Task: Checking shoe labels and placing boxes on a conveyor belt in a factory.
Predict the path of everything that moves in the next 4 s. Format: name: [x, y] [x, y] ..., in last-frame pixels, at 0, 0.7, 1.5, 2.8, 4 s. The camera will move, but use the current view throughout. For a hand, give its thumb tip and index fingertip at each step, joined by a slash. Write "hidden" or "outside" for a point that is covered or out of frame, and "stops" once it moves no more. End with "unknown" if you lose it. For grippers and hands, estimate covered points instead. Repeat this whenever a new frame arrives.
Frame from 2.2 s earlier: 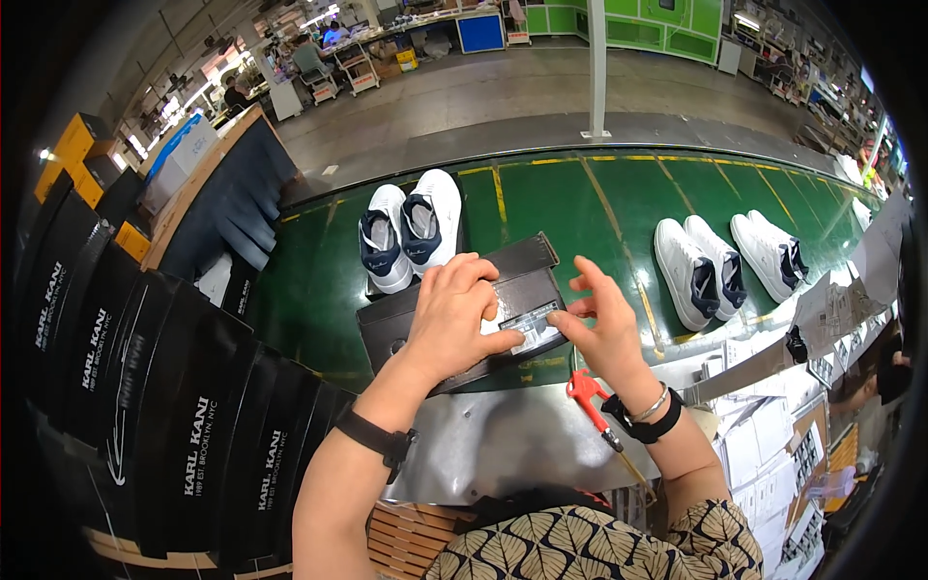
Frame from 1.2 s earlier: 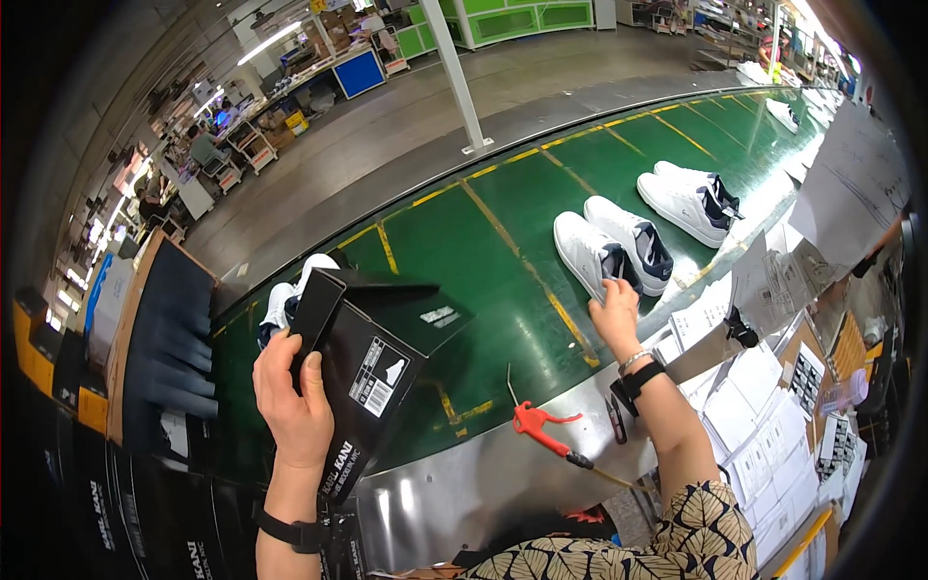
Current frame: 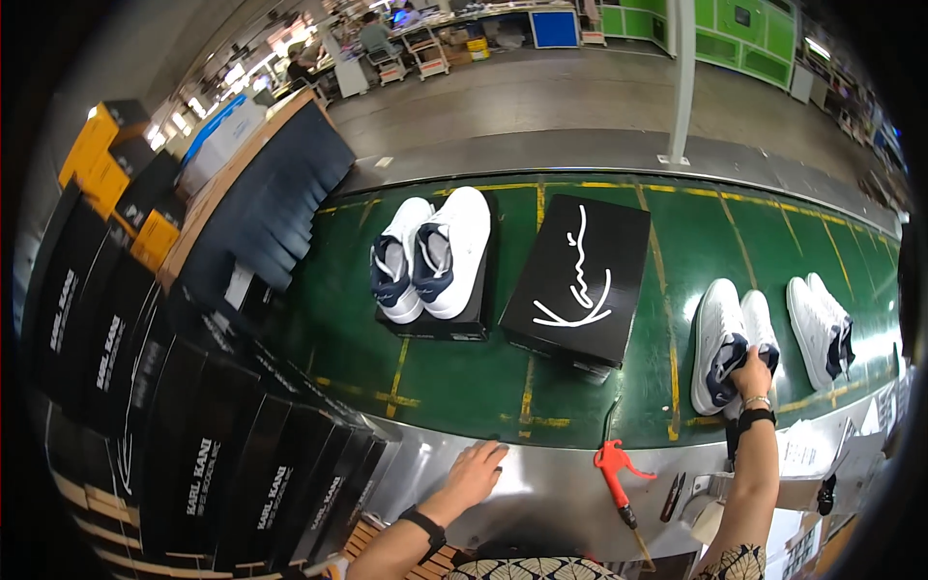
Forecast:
pair of white and navy sneakers: [732, 345] [569, 271] [544, 277] stops
black Karl Kani shoe box: [177, 435] [177, 435] [177, 435] [177, 435] [534, 517]
left hand: [498, 472]/[505, 450] [439, 541]/[429, 527] [450, 543]/[444, 538] [171, 544]/[136, 537] [497, 534]/[482, 503]
right hand: [740, 372]/[750, 353] [588, 284]/[596, 257] [629, 477]/[643, 456] [633, 479]/[645, 461] [658, 476]/[676, 452]

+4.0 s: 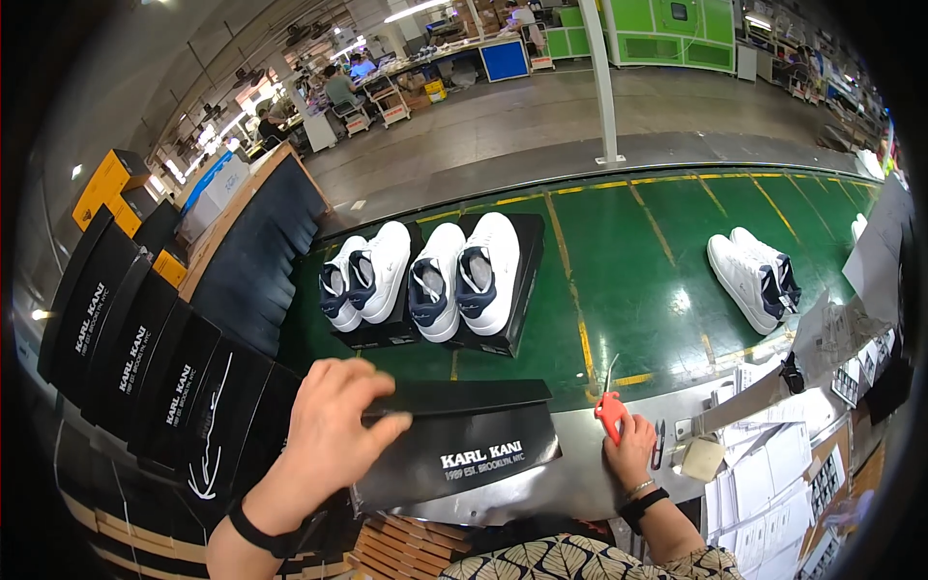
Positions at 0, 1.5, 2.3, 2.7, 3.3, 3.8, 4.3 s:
black Karl Kani shoe box: [457, 442] [553, 321] [555, 318] [567, 322] [570, 322] [576, 328] [574, 331]
black and white barcode label: hidden [783, 306] [773, 308] [725, 229] [672, 294] [657, 344] [660, 347]
left hand: [398, 417]/[379, 382] [575, 280]/[578, 243] [578, 270]/[575, 243] [604, 327]/[600, 275] [626, 334]/[612, 326] [622, 360]/[603, 355] [622, 357]/[604, 355]
right hand: [614, 438]/[626, 413] [681, 345]/[698, 328] [774, 306]/[789, 320] [725, 243]/[736, 240] [672, 333]/[688, 280] [661, 334]/[665, 315] [659, 341]/[661, 317]

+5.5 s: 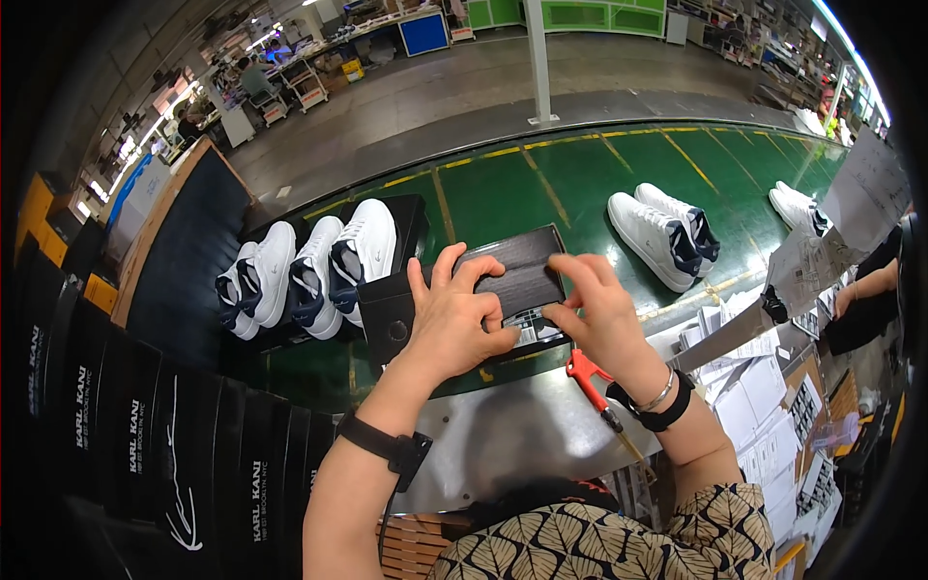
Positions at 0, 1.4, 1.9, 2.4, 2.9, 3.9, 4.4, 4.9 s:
black Karl Kani shoe box: [464, 302] [427, 268] [432, 277] [430, 288] [430, 289] [432, 292] [434, 298] [438, 305]
black and white barcode label: [531, 326] [500, 268] [501, 273] [491, 276] [493, 278] [496, 281] [502, 288] [506, 297]
small black thread snips: hidden [636, 384] [648, 348] [662, 243] [655, 237] [653, 236] [664, 230] [666, 281]
left hand: [506, 337]/[480, 334] [469, 238]/[444, 206] [469, 242]/[445, 210] [459, 244]/[438, 212] unknown
right hand: [551, 311]/[558, 272] [636, 402]/[642, 386] [652, 359]/[660, 339] [653, 255]/[658, 241] [657, 245]/[663, 239] [657, 241]/[662, 238] [660, 241]/[669, 240] [665, 284]/[673, 274]

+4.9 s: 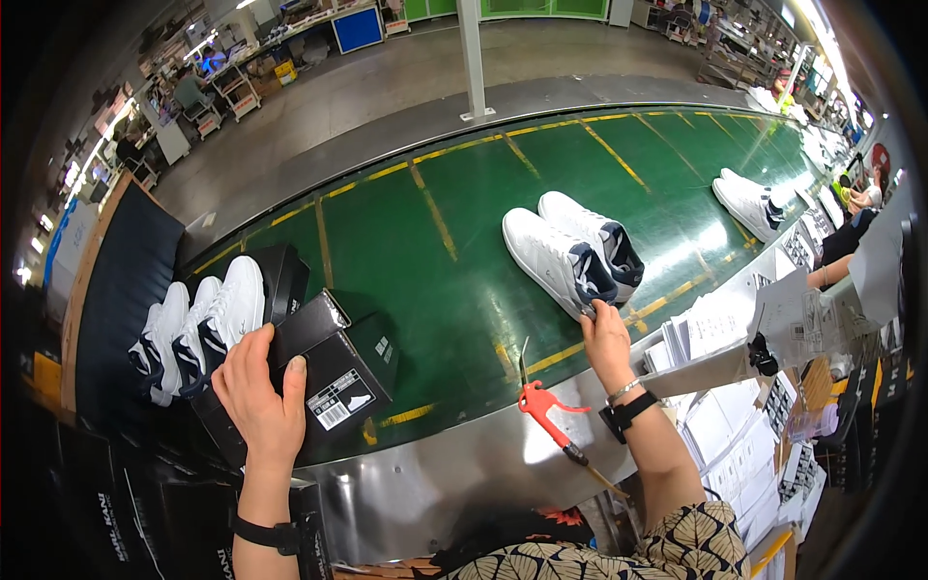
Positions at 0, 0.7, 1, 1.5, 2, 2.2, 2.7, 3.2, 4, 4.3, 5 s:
black Karl Kani shoe box: [307, 377] [416, 324] [403, 319] [405, 320] [397, 321] [397, 320] [360, 286] [370, 319] stops
pair of white and navy sneakers: [573, 254] [573, 254] [573, 254] [573, 254] [573, 254] [573, 254] [566, 255] [538, 258] [318, 312] [302, 359] [299, 441]
small black thread snips: [589, 309] [565, 258] [562, 255] [569, 250] [610, 382] [605, 388] [624, 395] [624, 395] hidden hidden hidden
left hand: [295, 363]/[264, 329] [462, 405]/[468, 378] [448, 410]/[448, 373] [444, 410]/[451, 371] [437, 412]/[443, 372] [438, 412]/[441, 373] [409, 397]/[399, 365] [435, 523]/[430, 515] [483, 575]/[471, 573] outside [406, 533]/[392, 531]
right hand: [585, 317]/[595, 303] [576, 268]/[576, 265] [573, 263]/[574, 261] [575, 263]/[580, 258] [614, 390]/[621, 385] [612, 377]/[616, 364] [608, 297]/[592, 288] [580, 258]/[572, 246] [349, 277]/[328, 261] [373, 307]/[349, 293] [431, 520]/[416, 518]

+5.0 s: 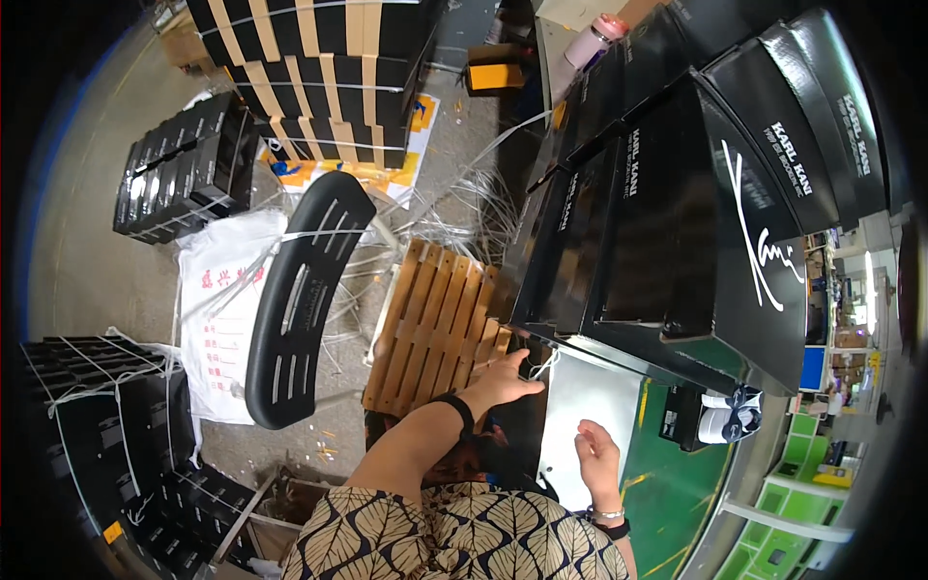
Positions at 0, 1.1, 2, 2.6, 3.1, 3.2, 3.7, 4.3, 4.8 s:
white plastic strap: [545, 364] [463, 231] [224, 145] [210, 252] [300, 234] [307, 218] [352, 63] [377, 202] hidden
left hand: [536, 384]/[519, 349] [440, 249]/[443, 267] [139, 122]/[142, 131] [166, 236]/[169, 235] [309, 249]/[305, 213] [307, 220]/[305, 210] [343, 33]/[332, 32] [339, 150]/[346, 128] [310, 366]/[302, 317]
right hand: [576, 440]/[580, 425] [504, 372]/[517, 330] [502, 361]/[519, 322] [510, 361]/[519, 322] [508, 373]/[510, 341] [508, 381]/[511, 350] [513, 423]/[515, 399] [508, 441]/[510, 420] [510, 422]/[505, 403]

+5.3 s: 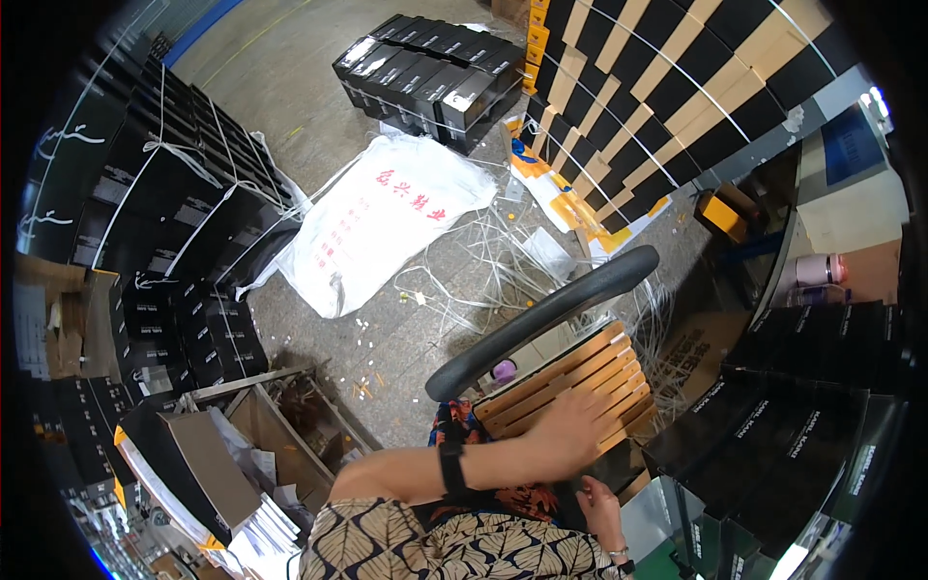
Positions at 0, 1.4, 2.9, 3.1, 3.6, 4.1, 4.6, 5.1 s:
black Karl Kani shoe box: [805, 457] [805, 457] [805, 457] [805, 457] [805, 457] [793, 496] outside outside
left hand: [596, 450]/[605, 421] [576, 532]/[577, 521] [563, 559]/[571, 562] [615, 571]/[625, 578] [759, 513]/[798, 516] [805, 487]/[827, 493] unknown
right hand: [579, 496]/[584, 480] [564, 541]/[562, 533] [523, 568]/[527, 564] [523, 565]/[527, 562] [513, 572]/[515, 572] [519, 566]/[521, 563] [527, 565]/[531, 563] [531, 559]/[536, 556]

